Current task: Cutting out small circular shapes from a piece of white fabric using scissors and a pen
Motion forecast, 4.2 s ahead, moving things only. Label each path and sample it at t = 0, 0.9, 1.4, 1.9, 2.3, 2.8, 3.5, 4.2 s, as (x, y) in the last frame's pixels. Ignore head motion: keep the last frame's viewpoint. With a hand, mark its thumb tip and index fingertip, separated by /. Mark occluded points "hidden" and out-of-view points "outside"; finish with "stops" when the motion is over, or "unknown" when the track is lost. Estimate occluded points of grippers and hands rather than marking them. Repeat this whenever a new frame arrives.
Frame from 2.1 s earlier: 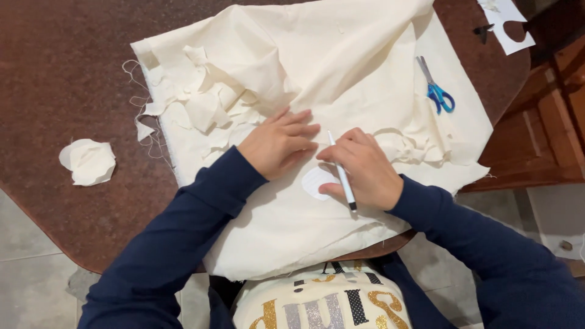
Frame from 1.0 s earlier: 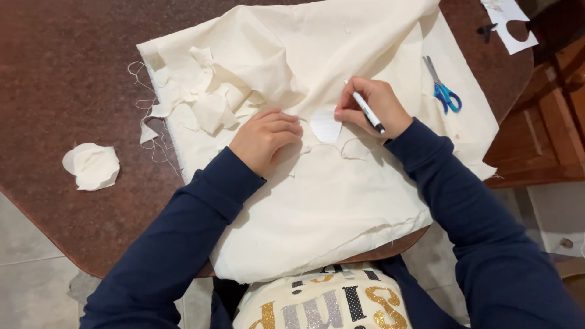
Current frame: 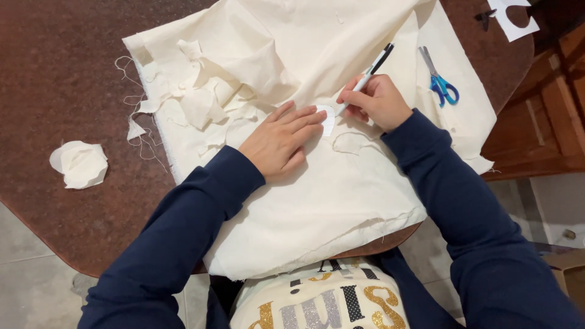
white pen with black clip: (365, 80) (349, 93) (357, 85) (359, 82) (362, 79) (354, 84) (361, 85) (361, 85)
left hand: (301, 149)/(322, 129) (304, 155)/(329, 129) (305, 158)/(330, 130) (314, 157)/(324, 136) (317, 161)/(324, 137) stops
right hand: (341, 95)/(340, 100) (331, 120)/(331, 119) (338, 107)/(337, 106) (340, 104)/(340, 103) (339, 99)/(339, 96) (329, 97)/(330, 90) (333, 98)/(336, 93) (336, 98)/(337, 94)

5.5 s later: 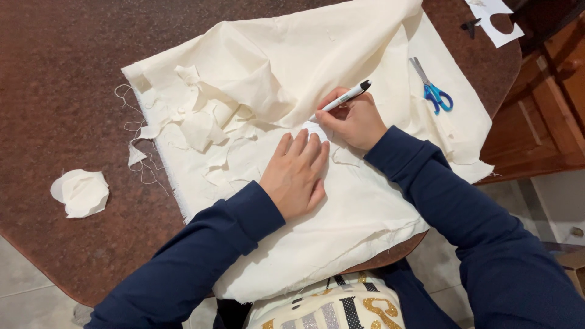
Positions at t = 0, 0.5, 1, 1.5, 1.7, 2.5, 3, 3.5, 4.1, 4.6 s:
white pen with black clip: (341, 100) (338, 102) (335, 105) (333, 109) (334, 110) (337, 114) (342, 115) (361, 93) (345, 118) (336, 173)
round white paper template: (314, 131) (314, 131) (314, 131) (314, 131) (314, 131) (314, 131) (314, 131) (314, 131) (313, 161) (320, 189)
left hand: (320, 183)/(327, 144) (319, 185)/(326, 146) (321, 183)/(320, 154) (289, 145)/(301, 109) (291, 145)/(302, 117) (293, 140)/(304, 144) (295, 148)/(310, 145) (295, 152)/(310, 145) (273, 138)/(284, 134) (304, 150)/(299, 113)
right hand: (316, 114)/(319, 107) (314, 120)/(316, 112) (312, 124)/(313, 116) (309, 128)/(311, 120) (310, 131)/(313, 123) (315, 139)/(317, 133) (322, 140)/(323, 135) (327, 108)/(331, 102) (322, 127)/(323, 107) (318, 181)/(314, 152)

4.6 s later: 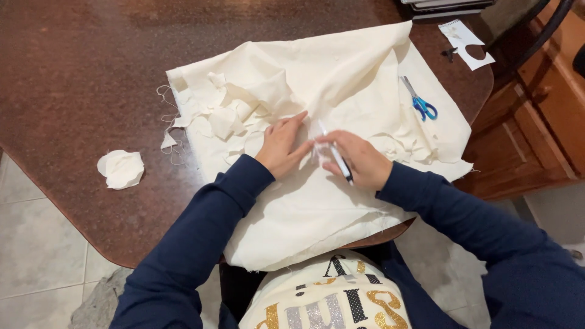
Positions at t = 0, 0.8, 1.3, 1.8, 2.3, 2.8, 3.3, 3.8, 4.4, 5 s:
white pen with black clip: (337, 155) (337, 171) (343, 183) stops
round white paper template: (324, 155) (335, 180) stops
blue-handled scissors: (417, 101) (417, 101) (415, 100) (427, 97) (406, 143) (405, 108) (397, 120) (403, 114) (408, 111) (388, 166)
large off-white fabric sheet: (311, 143) (311, 143) (305, 142) (310, 140) (318, 131) (310, 137) (311, 132) (309, 136) stops
left hand: (311, 142)/(307, 113) (301, 141)/(311, 126) (300, 137)/(306, 129) (327, 120)/(337, 99) (360, 120)/(364, 82) (345, 123)/(335, 135) (357, 91)/(351, 103) (350, 124)/(330, 137) (359, 119)/(357, 92) (357, 125)/(358, 95)
right hand: (322, 164)/(319, 140) (338, 183)/(345, 180) (428, 110)/(434, 111) (430, 109)/(442, 106) (388, 158)/(387, 151) (387, 116)/(383, 117) (381, 128)/(382, 128) (385, 121)/(387, 124) (390, 118)/(390, 124) (376, 175)/(375, 185)

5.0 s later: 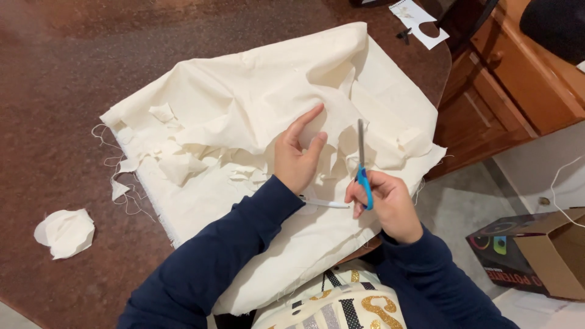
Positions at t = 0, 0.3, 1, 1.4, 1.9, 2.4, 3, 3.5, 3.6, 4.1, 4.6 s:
blue-handled scissors: (362, 171) (378, 168) (368, 139) (370, 138) (371, 138) (363, 192) (344, 175) stops
left hand: (323, 136)/(317, 104) (325, 134)/(318, 104) (335, 142)/(334, 110) (335, 142)/(331, 110) (335, 141)/(331, 109) (330, 135)/(326, 104) (335, 141)/(323, 104) stops
right hand: (351, 185)/(352, 194) (363, 182)/(354, 187) (352, 157)/(342, 160) (352, 154)/(344, 159) (353, 152)/(344, 157) (366, 208)/(355, 224) (342, 187)/(335, 207) (341, 183)/(333, 203) stops

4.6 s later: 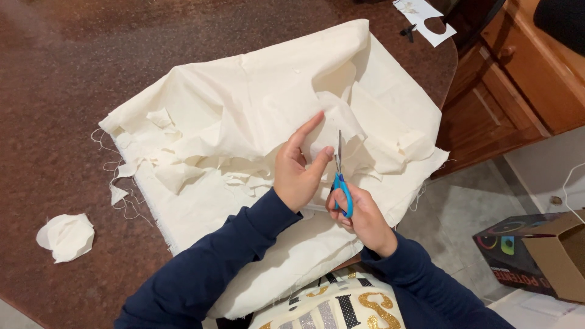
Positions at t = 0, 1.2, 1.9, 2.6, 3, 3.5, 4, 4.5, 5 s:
blue-handled scissors: (339, 175) (341, 177) (343, 174) (345, 174) (347, 168) stops
left hand: (329, 147)/(316, 112) (337, 152)/(321, 113) (339, 153)/(325, 113) (337, 154)/(325, 113) (340, 157)/(330, 117) (341, 159)/(332, 118) (339, 157)/(329, 116) (340, 161)/(331, 119) (335, 160)/(326, 115)
right hand: (338, 188)/(330, 207) (337, 190)/(331, 208) (339, 187)/(334, 206) (341, 186)/(339, 208) (346, 180)/(338, 199) (343, 178)/(335, 196) (345, 182)/(342, 204) (344, 173)/(339, 193) (345, 178)/(348, 198)

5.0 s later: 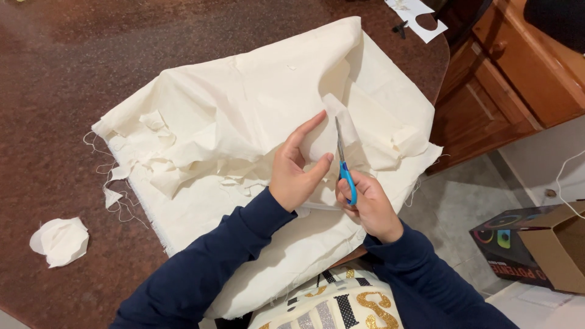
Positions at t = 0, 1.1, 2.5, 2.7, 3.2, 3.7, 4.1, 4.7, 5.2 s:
blue-handled scissors: (344, 164) (357, 200) (348, 199) (347, 200) (349, 198) (347, 198) (350, 198) (346, 191) (354, 192)
large off-white fabric sheet: (268, 154) (289, 173) (275, 174) stops
left hand: (329, 156)/(320, 112) (345, 178)/(326, 147) (339, 184)/(318, 152) (335, 183)/(314, 151) (340, 187)/(320, 154) (337, 186)/(319, 154) (335, 187)/(319, 151) (335, 190)/(317, 151) (331, 191)/(312, 151)
right hand: (340, 174)/(344, 194) (357, 213)/(353, 231) (347, 214)/(345, 228) (345, 214)/(347, 231) (349, 211)/(344, 226) (347, 213)/(348, 227) (351, 210)/(347, 227) (346, 204)/(344, 218) (354, 208)/(365, 217)

